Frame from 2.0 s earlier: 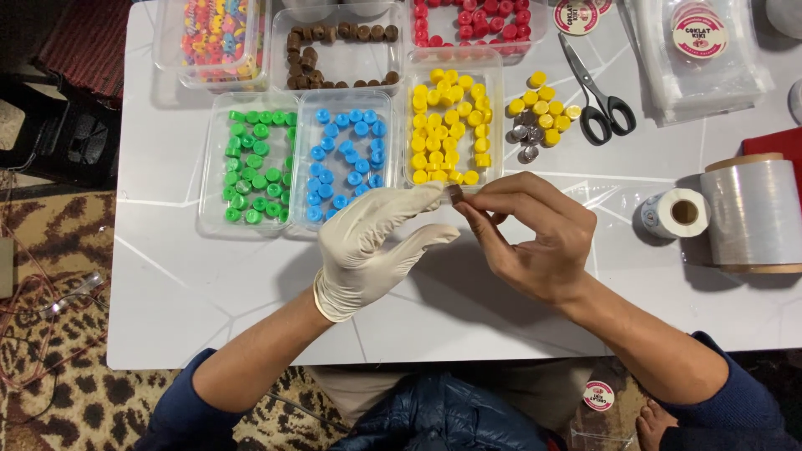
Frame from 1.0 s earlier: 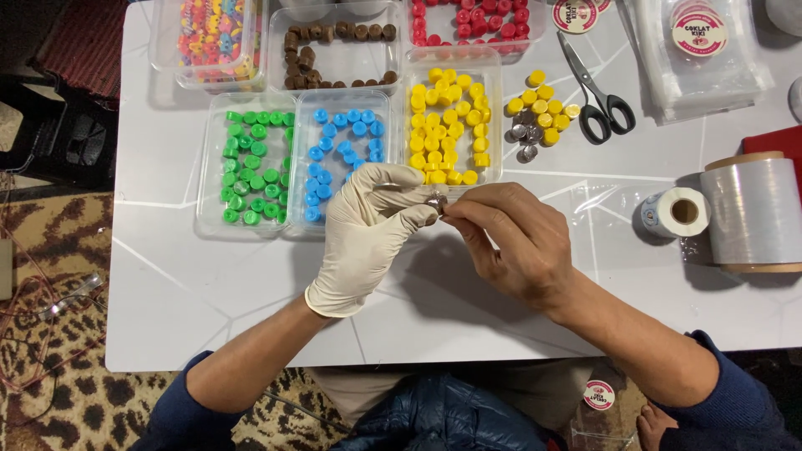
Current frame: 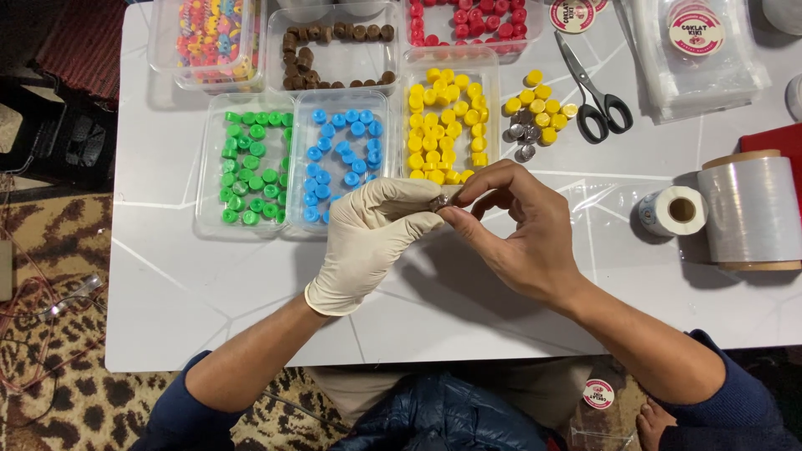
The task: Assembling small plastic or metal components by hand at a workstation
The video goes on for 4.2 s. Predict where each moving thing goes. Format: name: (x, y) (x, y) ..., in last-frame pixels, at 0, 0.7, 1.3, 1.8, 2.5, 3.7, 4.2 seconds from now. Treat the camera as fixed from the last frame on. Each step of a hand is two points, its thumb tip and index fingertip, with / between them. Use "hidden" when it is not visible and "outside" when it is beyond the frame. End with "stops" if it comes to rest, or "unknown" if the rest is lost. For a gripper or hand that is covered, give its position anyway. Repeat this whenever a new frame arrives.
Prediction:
left hand: (450, 217)/(441, 190) (440, 219)/(431, 185) (442, 214)/(442, 173) (443, 206)/(430, 180) (443, 213)/(440, 187) (439, 209)/(430, 183) (447, 222)/(447, 195)
right hand: (448, 211)/(464, 195) (450, 209)/(451, 186) (449, 213)/(448, 197) (453, 197)/(457, 190) (447, 205)/(449, 195) (434, 223)/(431, 200) (456, 212)/(451, 206)

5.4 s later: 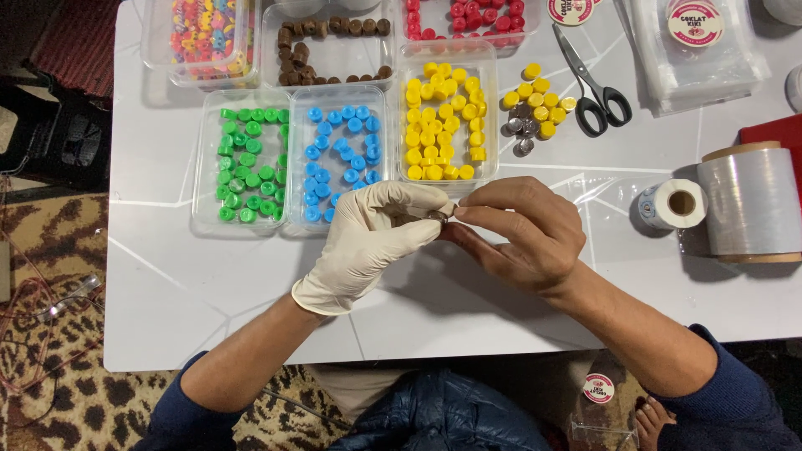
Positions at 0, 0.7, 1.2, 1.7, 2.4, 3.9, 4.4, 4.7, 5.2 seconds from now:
left hand: (445, 227)/(441, 196) (439, 214)/(440, 188) stops
right hand: (450, 215)/(454, 209) (448, 213)/(440, 212) (444, 218)/(440, 217) (444, 210)/(439, 194) (447, 212)/(438, 191) (446, 210)/(447, 197) (447, 207)/(446, 197) (444, 211)/(448, 198) (447, 216)/(443, 209)

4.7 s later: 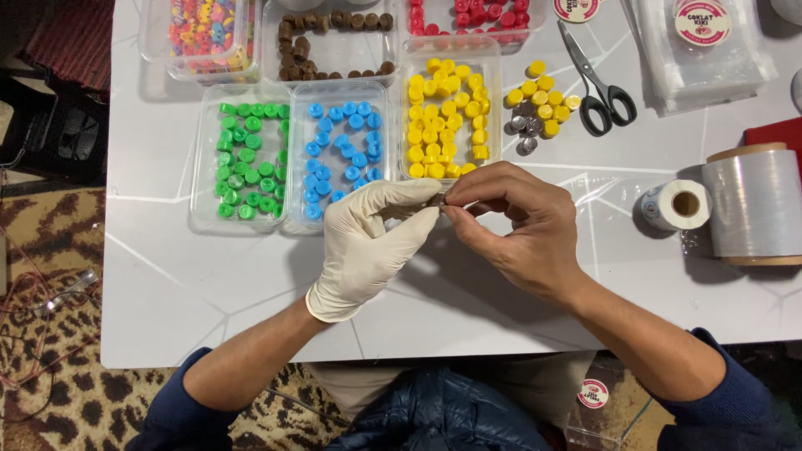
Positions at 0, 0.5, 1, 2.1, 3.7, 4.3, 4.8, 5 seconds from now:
small brown piece with silver foil: (442, 202) (441, 210) (442, 211) (439, 210) (466, 250) stops
left hand: (445, 209)/(437, 185) (444, 211)/(439, 186) (447, 213)/(444, 182) (441, 213)/(429, 190) (461, 252)/(467, 244) stops
right hand: (446, 212)/(451, 199) (450, 218)/(446, 211) stops

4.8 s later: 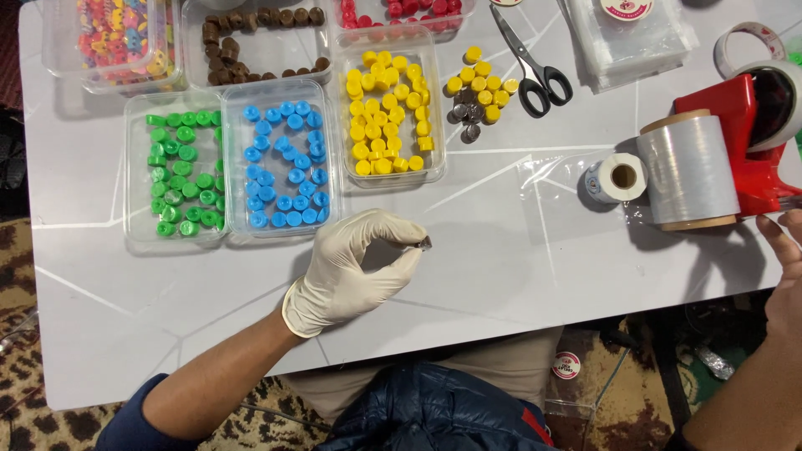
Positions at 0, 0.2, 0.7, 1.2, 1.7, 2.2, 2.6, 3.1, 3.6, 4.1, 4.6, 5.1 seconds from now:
small brown piece with silver foil: (425, 243) (424, 243) (417, 235) (419, 233) (418, 235) (418, 231) (418, 231) (424, 235) (425, 239) (427, 236) (406, 226) (412, 234)
left hand: (415, 246)/(419, 237) (414, 245)/(418, 236) (411, 242)/(414, 225) (414, 240)/(412, 219) (413, 239)/(412, 222) (407, 235)/(408, 219) (405, 237)/(409, 218) (418, 243)/(412, 221) (425, 251)/(415, 222) (426, 249)/(417, 226) (408, 225)/(402, 202) (412, 230)/(412, 209)

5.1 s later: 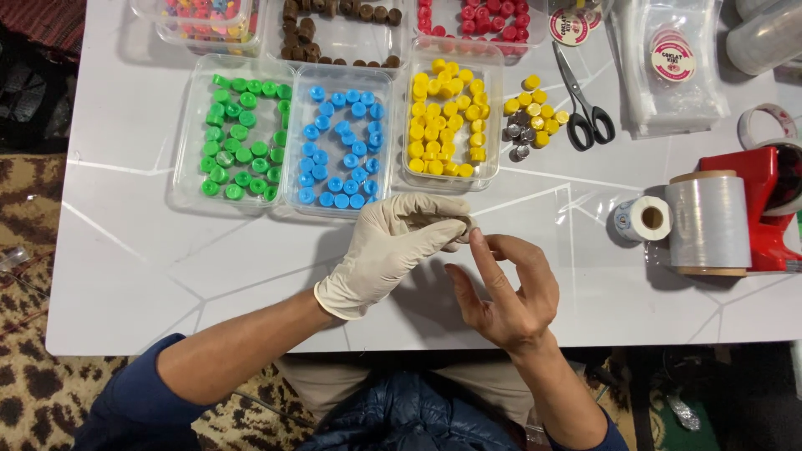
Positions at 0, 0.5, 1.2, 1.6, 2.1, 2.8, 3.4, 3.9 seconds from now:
small brown piece with silver foil: (464, 232) (464, 236) (467, 247) (474, 250) (475, 262) hidden hidden hidden
left hand: (466, 228)/(466, 209) (469, 235)/(470, 218) (471, 244)/(467, 221) (477, 254)/(472, 228) (481, 268)/(479, 250) (478, 269)/(476, 250) (480, 272)/(478, 255) (483, 276)/(484, 262)
right hand: (456, 263)/(471, 229) (455, 261)/(473, 227) (470, 256)/(474, 230) (473, 256)/(485, 234) (489, 247)/(475, 249) (480, 250)/(473, 242) (476, 251)/(471, 248) (478, 252)/(470, 252)

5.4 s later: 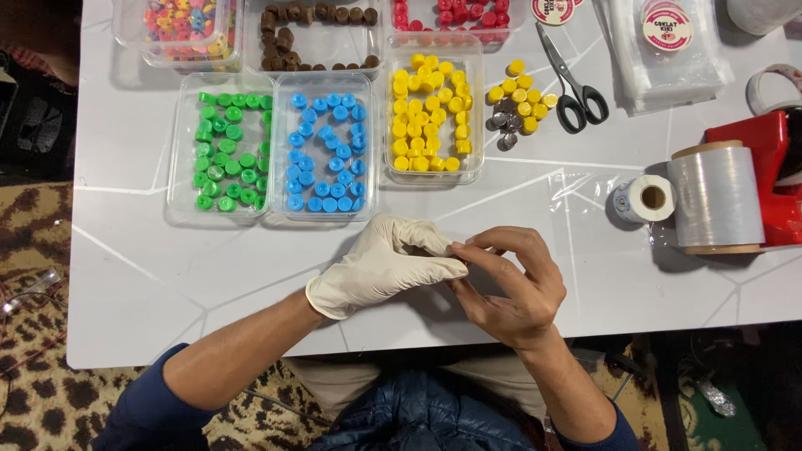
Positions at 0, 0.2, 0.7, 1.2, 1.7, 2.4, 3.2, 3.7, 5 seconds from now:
left hand: (467, 275)/(465, 256) (466, 280)/(466, 255) (463, 280)/(460, 260) (467, 282)/(466, 263) (467, 276)/(467, 261) (461, 241)/(462, 249) (464, 265)/(464, 254) (467, 274)/(469, 260) (462, 275)/(463, 262)

